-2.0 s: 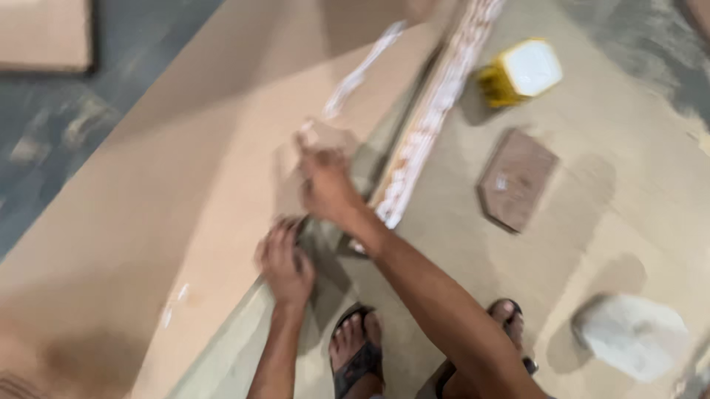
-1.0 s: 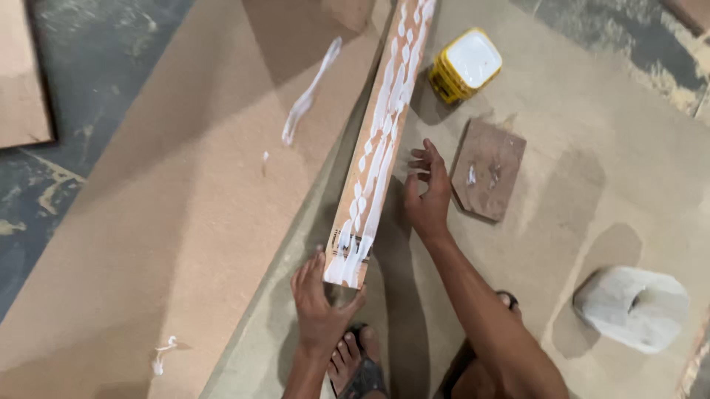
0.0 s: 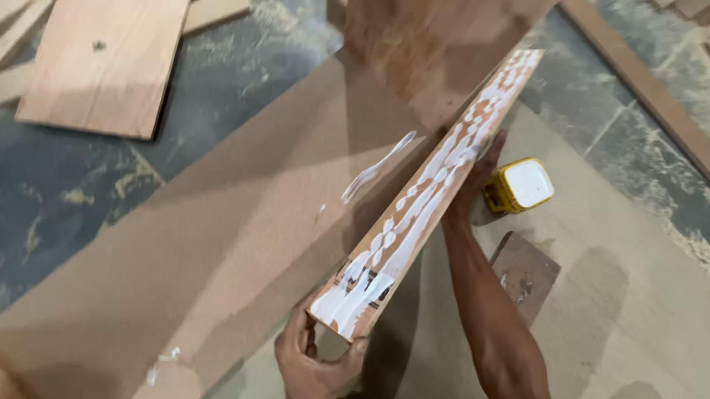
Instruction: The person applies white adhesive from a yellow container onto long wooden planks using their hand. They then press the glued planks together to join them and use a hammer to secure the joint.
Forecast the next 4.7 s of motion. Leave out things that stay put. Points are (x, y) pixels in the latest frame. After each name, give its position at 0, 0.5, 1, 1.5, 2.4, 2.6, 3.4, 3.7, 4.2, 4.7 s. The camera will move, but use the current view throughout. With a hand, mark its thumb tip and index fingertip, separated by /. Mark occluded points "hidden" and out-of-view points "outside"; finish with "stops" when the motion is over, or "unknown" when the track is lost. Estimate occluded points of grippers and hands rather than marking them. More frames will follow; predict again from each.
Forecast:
long plywood strip with nails: (444, 172) (351, 257) (200, 298) (173, 354) (196, 308) (196, 313) (215, 318) (215, 328) (225, 329) (227, 327)
left hand: (361, 335)/(325, 289) outside outside outside outside outside outside outside outside outside
right hand: (468, 149)/(504, 136) (361, 247)/(392, 236) (212, 332)/(128, 354) outside (189, 381)/(113, 339) (186, 383)/(115, 339) (208, 373)/(141, 333) (219, 363)/(156, 327) (241, 354)/(182, 319) (241, 354)/(176, 322)

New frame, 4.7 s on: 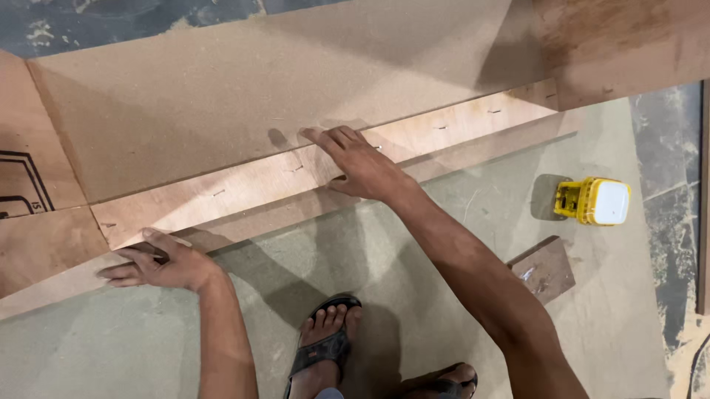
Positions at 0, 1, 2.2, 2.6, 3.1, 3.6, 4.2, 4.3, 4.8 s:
long plywood strip with nails: (327, 163) (371, 128) (340, 143) (339, 140) (351, 130) (291, 82) stops
left hand: (150, 229)/(119, 242) (151, 204)/(102, 224) (151, 209)/(110, 224) (153, 210)/(110, 225) (150, 222)/(114, 240) (145, 288)/(92, 288) (142, 324)/(90, 333) (143, 328)/(92, 336) (141, 320)/(85, 325)
right hand: (333, 191)/(305, 132) (271, 189)/(250, 116) (282, 194)/(260, 131) (282, 192)/(262, 130) (298, 179)/(307, 114) (255, 201)/(239, 171) (75, 307)/outside (31, 321)/outside (181, 277)/(124, 231)

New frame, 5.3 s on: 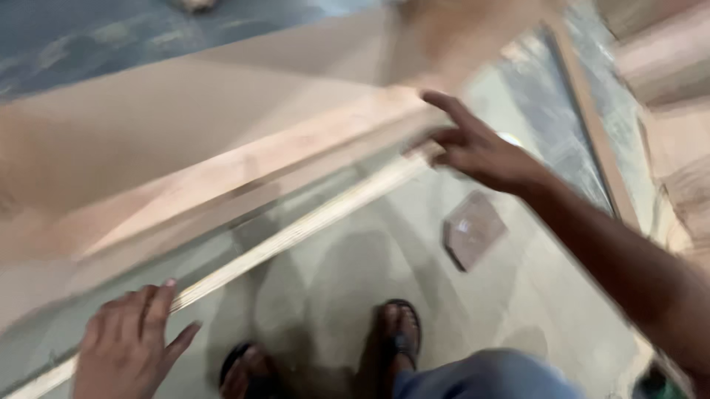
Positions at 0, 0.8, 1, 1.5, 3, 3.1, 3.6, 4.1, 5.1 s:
long plywood strip with blue 100% print: (233, 269) (357, 211) (369, 206) (388, 206) (384, 202) (384, 200) (377, 205) (377, 212) (382, 214)
left hand: (197, 329)/(168, 285) (359, 232)/(353, 191) (381, 223)/(373, 183) (393, 227)/(387, 186) (393, 222)/(384, 186) (392, 222)/(384, 186) (386, 225)/(380, 187) (388, 228)/(378, 192) (386, 230)/(381, 193)
right hand: (440, 166)/(432, 102) (507, 193)/(544, 180) (501, 189)/(551, 171) (507, 209)/(546, 184) (485, 165)/(498, 151) (483, 166)/(495, 152) (462, 166)/(478, 153) (428, 182)/(452, 168) (509, 218)/(541, 204)

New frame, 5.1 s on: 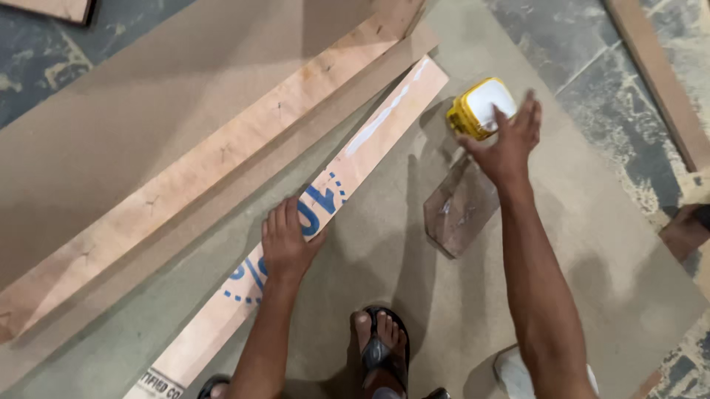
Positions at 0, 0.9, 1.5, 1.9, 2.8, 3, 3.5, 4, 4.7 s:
long plywood strip with blue 100% print: (300, 227) (300, 231) (301, 234) (298, 241) (296, 248) (295, 247) (303, 234) stops
left hand: (324, 228)/(294, 197) (323, 236)/(296, 202) (326, 238)/(297, 206) (323, 238)/(292, 211) (322, 245)/(287, 215) (321, 245)/(287, 215) (325, 241)/(295, 204) stops
right hand: (462, 140)/(496, 105) (465, 118)/(484, 86) (422, 111)/(429, 82) (406, 105)/(419, 80) (362, 204)/(365, 160) (349, 231)/(359, 181) (367, 240)/(357, 211) (437, 114)/(450, 72) (431, 111)/(438, 75)

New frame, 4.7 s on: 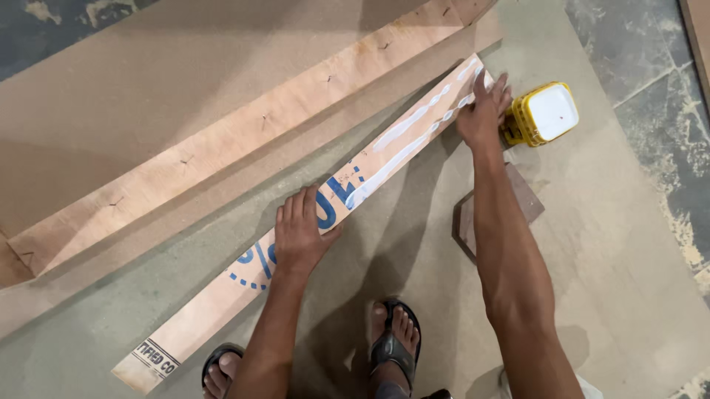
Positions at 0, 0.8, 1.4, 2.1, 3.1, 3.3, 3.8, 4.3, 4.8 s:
long plywood strip with blue 100% print: (313, 219) (315, 221) (323, 207) (311, 192) (330, 177) (328, 179) (333, 178) (333, 198) (340, 186)
left hand: (340, 228)/(313, 186) (345, 228)/(320, 185) (348, 223)/(321, 178) (280, 211)/(268, 166) (296, 245)/(270, 202) (298, 242)/(270, 200) (301, 242)/(274, 199) (300, 260)/(274, 218) (303, 256)/(278, 214)
right hand: (463, 109)/(477, 72) (487, 160)/(527, 129) (481, 175)/(526, 150) (449, 179)/(431, 141) (353, 158)/(374, 130) (337, 178)/(357, 145) (314, 213)/(327, 179) (466, 148)/(511, 112) (491, 162)/(516, 141)

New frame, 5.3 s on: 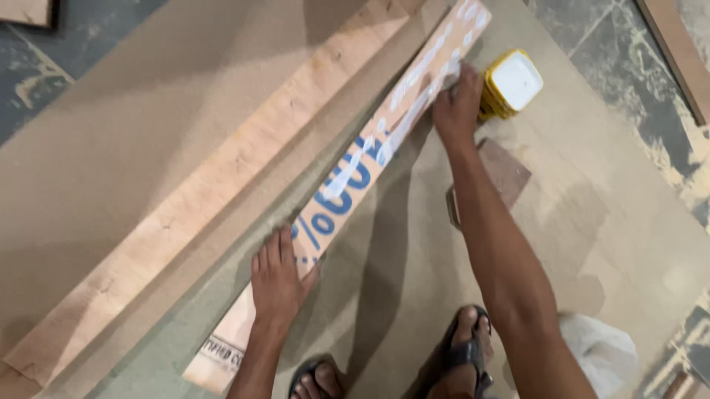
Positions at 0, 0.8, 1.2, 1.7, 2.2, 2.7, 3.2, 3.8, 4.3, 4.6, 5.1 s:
long plywood strip with blue 100% print: (346, 186) (332, 185) (344, 166) (346, 161) (348, 158) (346, 159) (339, 157) (356, 153) (360, 150) (370, 137) (370, 128)
left hand: (316, 266)/(285, 228) (306, 272)/(272, 233) (319, 244)/(285, 208) (326, 232)/(294, 196) (327, 232)/(295, 194) (324, 234)/(289, 194) (323, 230)/(288, 191) (310, 268)/(269, 233) (308, 263)/(270, 236) (321, 247)/(283, 220) (279, 295)/(234, 267)
right hand: (448, 93)/(460, 59) (404, 106)/(418, 71) (372, 145)/(387, 101) (465, 107)/(500, 57) (476, 125)/(499, 87) (391, 158)/(399, 122) (357, 177)/(363, 136) (465, 132)/(502, 91) (467, 129)/(504, 97) (451, 145)/(479, 113) (443, 152)/(455, 111)

